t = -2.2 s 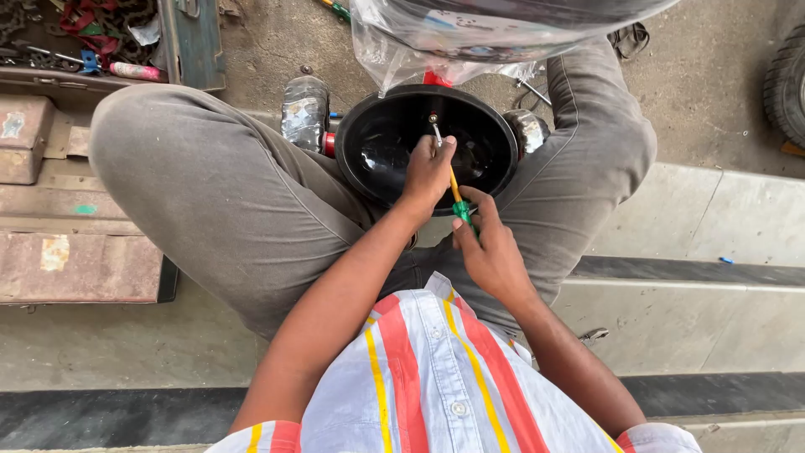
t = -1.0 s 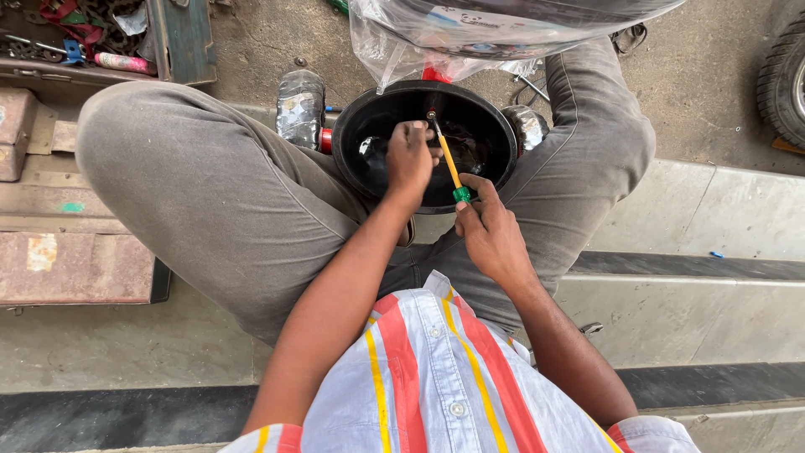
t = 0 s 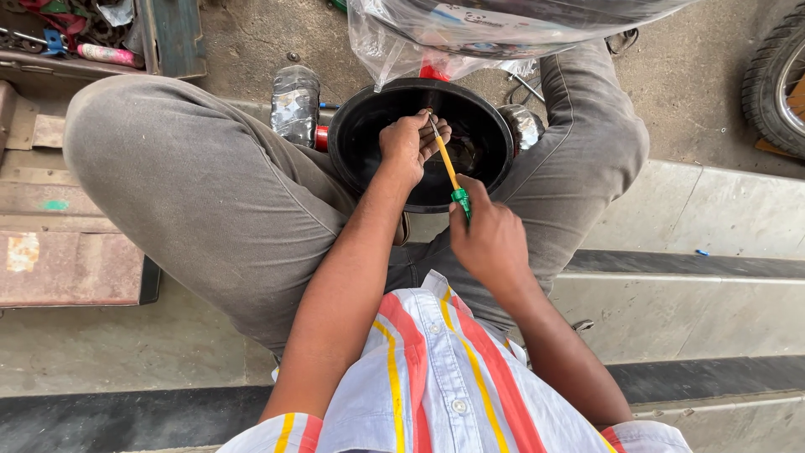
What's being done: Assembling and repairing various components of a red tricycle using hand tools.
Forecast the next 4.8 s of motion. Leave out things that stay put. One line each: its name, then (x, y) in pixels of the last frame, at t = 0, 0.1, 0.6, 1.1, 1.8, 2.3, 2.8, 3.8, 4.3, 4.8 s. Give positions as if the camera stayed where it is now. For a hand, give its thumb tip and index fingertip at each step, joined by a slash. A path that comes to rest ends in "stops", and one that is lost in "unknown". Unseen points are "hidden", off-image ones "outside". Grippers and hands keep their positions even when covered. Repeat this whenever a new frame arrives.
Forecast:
screwdriver with green handle and yellow shaft: (453, 179) (452, 179) (455, 158) (456, 164) (446, 166) (450, 165) (452, 163) (470, 169) stops
small metal screw: (430, 117) (429, 116) (430, 118) (413, 111) (396, 107) (390, 103) (409, 104) (429, 101) stops
left hand: (424, 111)/(431, 114) (425, 110)/(431, 114) (426, 111)/(431, 115) (434, 124)/(450, 132) (446, 133)/(453, 141) (444, 141)/(460, 137) (454, 140)/(469, 137) (455, 138)/(468, 135) (461, 140)/(468, 130) (463, 138)/(470, 136)
right hand: (453, 207)/(462, 177) (452, 205)/(461, 176) (446, 182)/(465, 165) (456, 182)/(469, 179) (439, 207)/(460, 178) (441, 190)/(459, 166) (461, 193)/(479, 219) (476, 211)/(488, 200) (456, 194)/(474, 196) (472, 196)/(472, 206)

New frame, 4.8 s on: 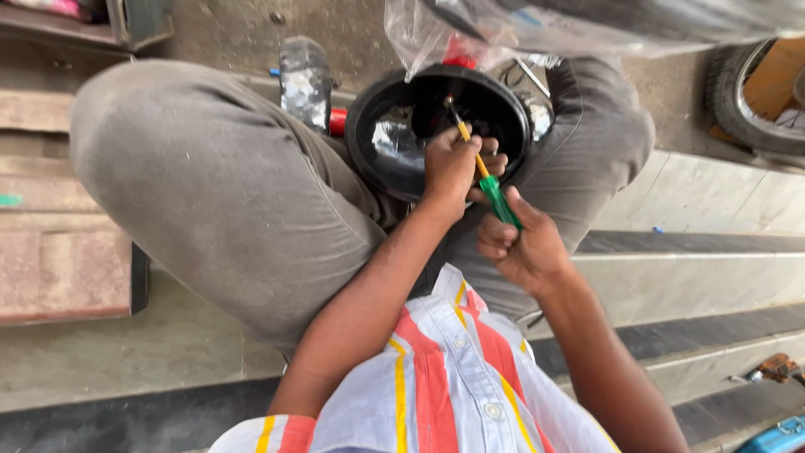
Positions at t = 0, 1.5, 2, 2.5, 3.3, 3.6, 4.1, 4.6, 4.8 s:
screwdriver with green handle and yellow shaft: (483, 171) (439, 190) (467, 177) (491, 166) (477, 216) (469, 217) (485, 209) stops
small metal screw: (449, 102) (409, 127) (447, 180) stops
left hand: (477, 139)/(479, 136) (439, 156)/(438, 160) (427, 172)/(465, 200) (466, 193)/(481, 213) (468, 221)/(480, 206) (468, 217)/(480, 202) (471, 218)/(478, 207) (471, 229)/(475, 211) (473, 241)/(494, 205)
right hand: (493, 203)/(489, 211) (441, 227)/(453, 222) unknown

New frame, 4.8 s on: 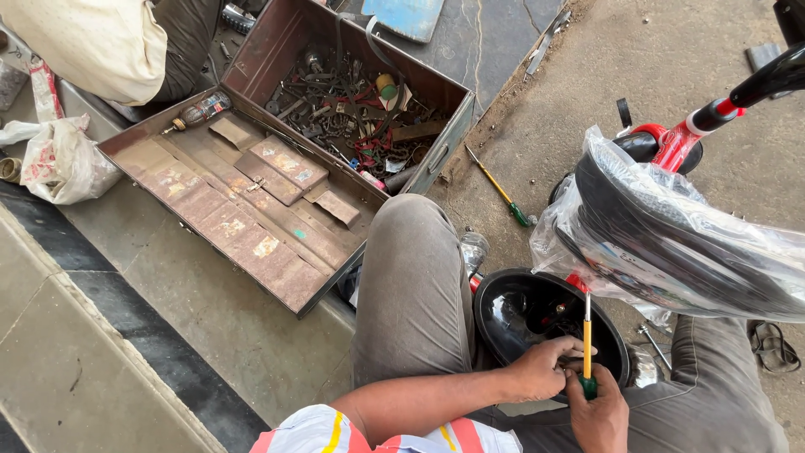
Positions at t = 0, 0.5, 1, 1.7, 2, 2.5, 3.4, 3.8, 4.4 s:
screwdriver with green handle and yellow shaft: (587, 355) (575, 353) (564, 354) (603, 358) (608, 359) (581, 359) (572, 379) stops
left hand: (564, 375)/(594, 355) (560, 376)/(596, 359) (558, 375)/(590, 354) (584, 357)/(582, 363) (584, 357)/(585, 361) (552, 313)/(554, 316) (541, 301)/(549, 312) stops
right hand: (570, 372)/(580, 369) (566, 373)/(577, 364) (561, 379)/(574, 361) (585, 372)/(597, 369) (588, 372)/(602, 369) (570, 386)/(588, 370) (572, 414)/(583, 386) (574, 418)/(583, 387) (580, 419)/(589, 385)

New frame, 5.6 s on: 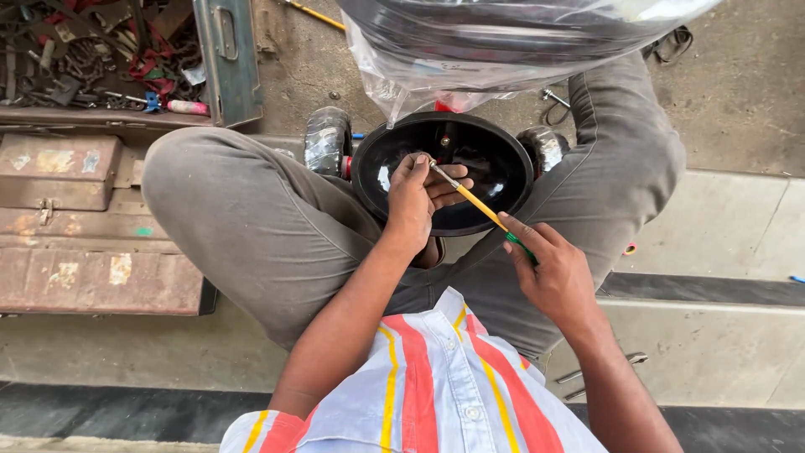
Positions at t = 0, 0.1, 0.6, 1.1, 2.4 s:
screwdriver with green handle and yellow shaft: (491, 215) (491, 215) (487, 225) (451, 229) (452, 229)
left hand: (419, 155)/(433, 161) (420, 154)/(433, 162) (435, 155)/(441, 169) (439, 163)/(444, 168) (443, 168)/(438, 169)
right hand: (506, 244)/(502, 211) (507, 244)/(503, 212) (498, 248)/(493, 223) (456, 238)/(446, 228) (457, 238)/(447, 228)

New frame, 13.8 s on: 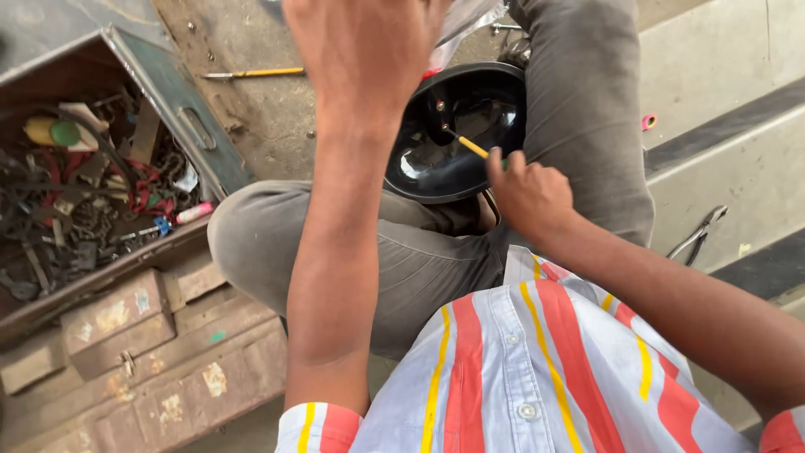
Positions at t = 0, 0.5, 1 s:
screwdriver with green handle and yellow shaft: (482, 154) (484, 148) (486, 182)
right hand: (498, 183)/(498, 157) (502, 173)/(494, 149) (498, 202)/(496, 178)

